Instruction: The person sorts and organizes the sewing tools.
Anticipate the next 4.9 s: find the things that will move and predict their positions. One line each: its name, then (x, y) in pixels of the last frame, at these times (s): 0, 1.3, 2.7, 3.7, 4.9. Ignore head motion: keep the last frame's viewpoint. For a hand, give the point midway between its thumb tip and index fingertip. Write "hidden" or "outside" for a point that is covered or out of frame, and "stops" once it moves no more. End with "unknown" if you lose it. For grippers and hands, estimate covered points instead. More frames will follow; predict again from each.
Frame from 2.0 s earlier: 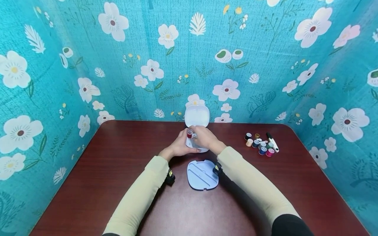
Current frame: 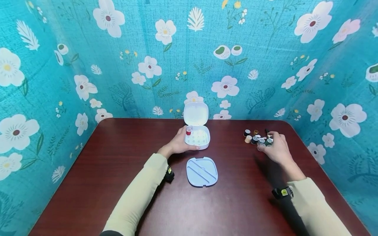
pink thread spool: hidden (254, 145) (228, 137) (211, 130) (200, 128)
blue thread spool: hidden (250, 144) hidden hidden (230, 136)
right hand: (268, 139) (257, 144) (231, 135) (214, 129) (202, 127)

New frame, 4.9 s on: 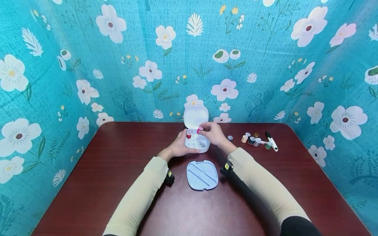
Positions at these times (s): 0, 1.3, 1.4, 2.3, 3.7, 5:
right hand: (202, 129) (199, 133) (199, 133) (196, 135) (212, 141) (266, 139)

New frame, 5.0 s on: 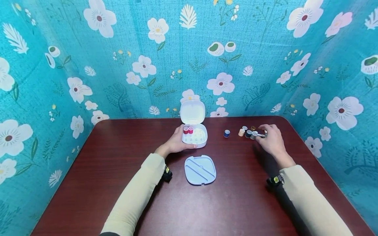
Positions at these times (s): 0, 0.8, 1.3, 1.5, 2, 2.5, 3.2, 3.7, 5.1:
green thread spool: hidden (264, 139) (257, 138) (253, 137) (241, 134) (231, 135) (221, 132) (212, 129) (197, 127)
peach thread spool: (241, 132) (241, 132) (241, 132) (240, 133) (236, 133) (229, 130) hidden hidden (228, 131)
black thread spool: (248, 134) (248, 134) (248, 134) (245, 133) hidden hidden hidden hidden (237, 129)
right hand: (262, 133) (269, 138) (261, 138) (257, 136) (244, 133) (234, 134) (225, 131) (215, 128) (201, 126)

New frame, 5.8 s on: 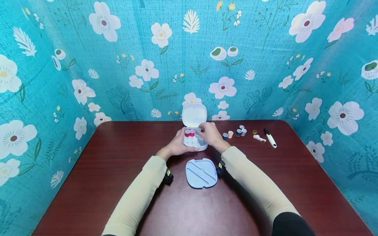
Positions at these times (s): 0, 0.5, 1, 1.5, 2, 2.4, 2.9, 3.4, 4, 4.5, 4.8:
right hand: (201, 131) (200, 131) (199, 132) (200, 133) (201, 133) (201, 134) (207, 136) (214, 138) (226, 138) (231, 138) (231, 136)

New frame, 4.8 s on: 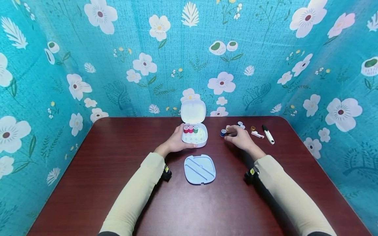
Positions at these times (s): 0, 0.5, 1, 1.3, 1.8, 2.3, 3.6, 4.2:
blue thread spool: (223, 132) (221, 132) (214, 133) (212, 130) (208, 128) (203, 127) stops
right hand: (229, 133) (225, 132) (218, 131) (216, 129) (212, 126) (207, 126) (204, 128) (203, 129)

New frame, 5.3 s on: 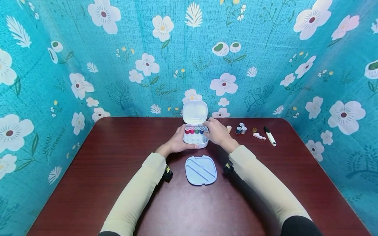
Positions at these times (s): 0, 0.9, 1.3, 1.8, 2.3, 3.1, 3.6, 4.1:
right hand: (207, 129) (213, 135) (218, 137) (225, 137) (230, 138) (238, 137) (238, 134) (233, 130)

